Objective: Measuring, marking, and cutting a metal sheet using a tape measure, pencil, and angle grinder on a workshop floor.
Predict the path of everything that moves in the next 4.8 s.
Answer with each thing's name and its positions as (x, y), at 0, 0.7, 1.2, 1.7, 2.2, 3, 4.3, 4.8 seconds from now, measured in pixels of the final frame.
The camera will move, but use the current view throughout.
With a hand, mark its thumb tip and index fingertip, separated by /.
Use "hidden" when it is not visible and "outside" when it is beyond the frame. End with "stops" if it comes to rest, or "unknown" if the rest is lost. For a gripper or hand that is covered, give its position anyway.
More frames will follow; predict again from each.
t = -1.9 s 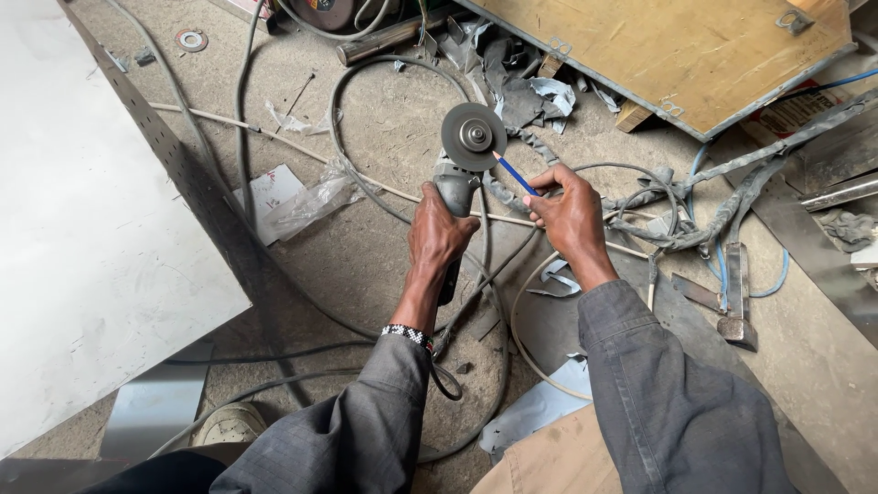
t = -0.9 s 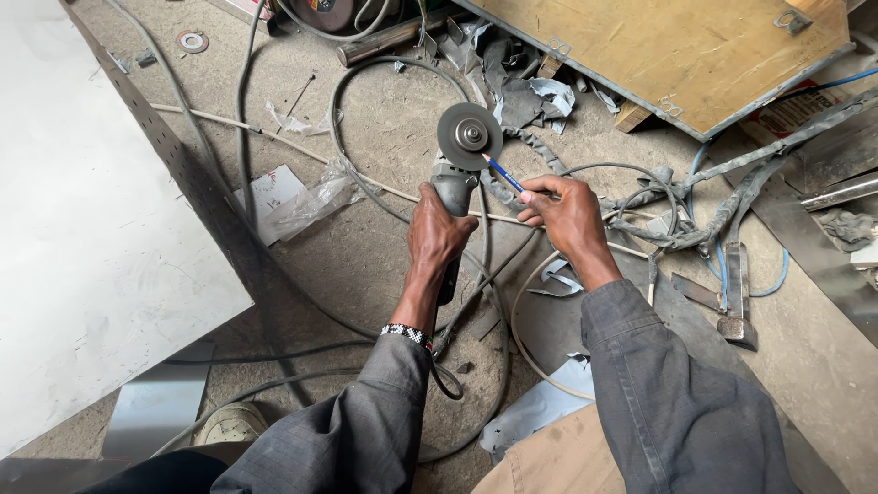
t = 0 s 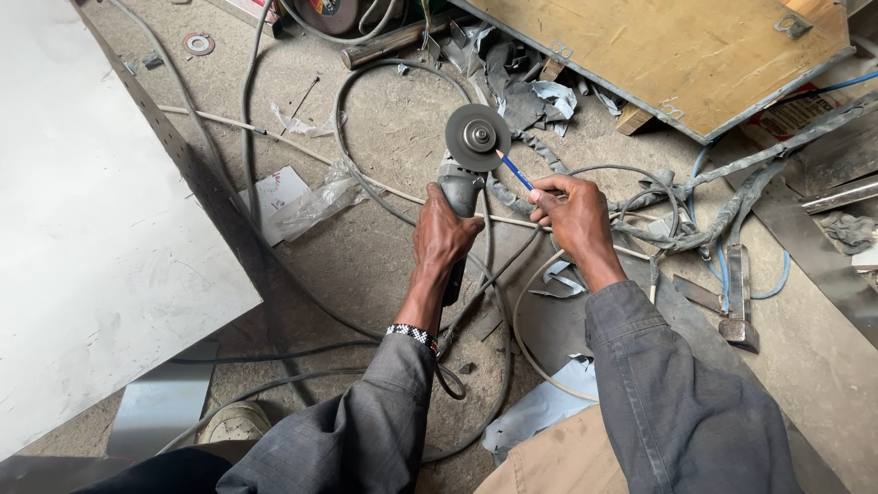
left hand: (477, 224)/(445, 198) (479, 220)/(439, 193) (479, 220)/(429, 185) (473, 225)/(436, 191) (475, 225)/(433, 188) (475, 222)/(441, 192) stops

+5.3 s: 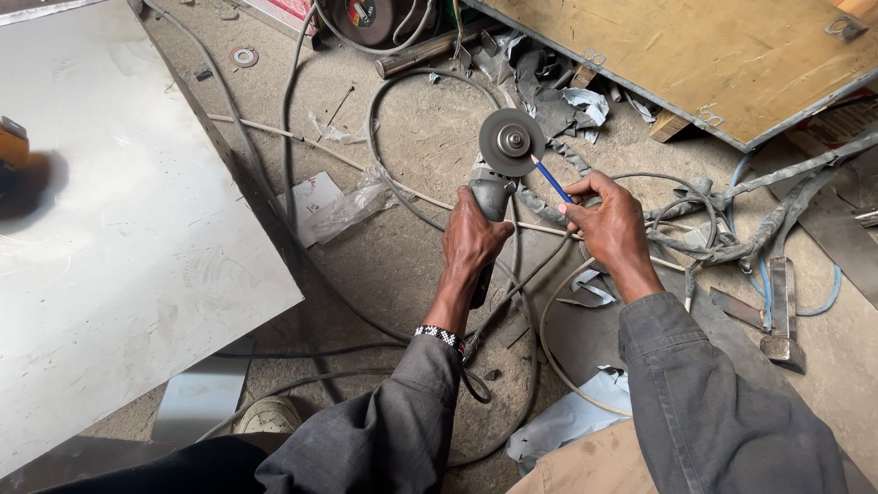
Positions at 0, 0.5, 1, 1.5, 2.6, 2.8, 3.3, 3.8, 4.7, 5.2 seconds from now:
right hand: (563, 209)/(565, 192) (566, 206)/(569, 190) (569, 206)/(564, 196) (581, 200)/(571, 195) (578, 211)/(578, 196) (576, 208)/(577, 192) (575, 207)/(573, 192) (574, 206)/(570, 193) (576, 199)/(564, 197) (578, 198)/(563, 196)

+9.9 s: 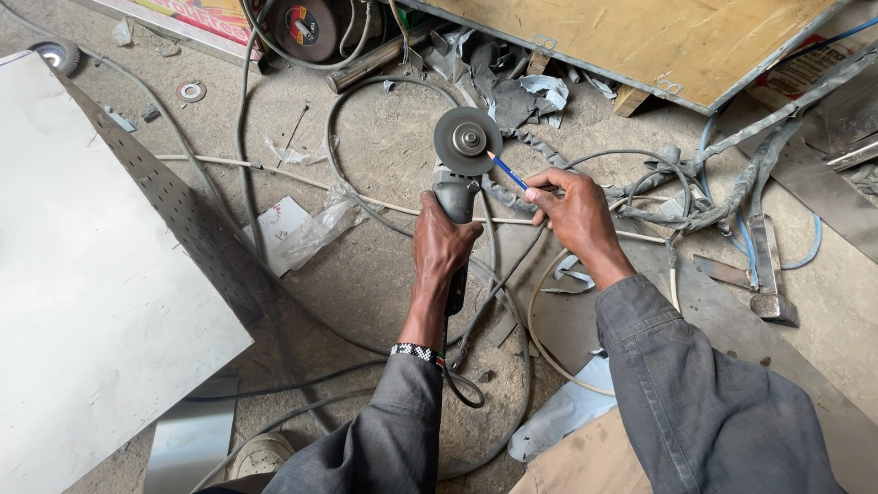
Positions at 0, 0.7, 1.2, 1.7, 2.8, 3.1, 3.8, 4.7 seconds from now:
right hand: (531, 195)/(524, 187) (533, 196)/(536, 180) (535, 195)/(532, 180) (531, 191)/(527, 180) (537, 187)/(521, 186) (547, 183)/(530, 182) (539, 188)/(528, 183) (537, 194)/(530, 183)

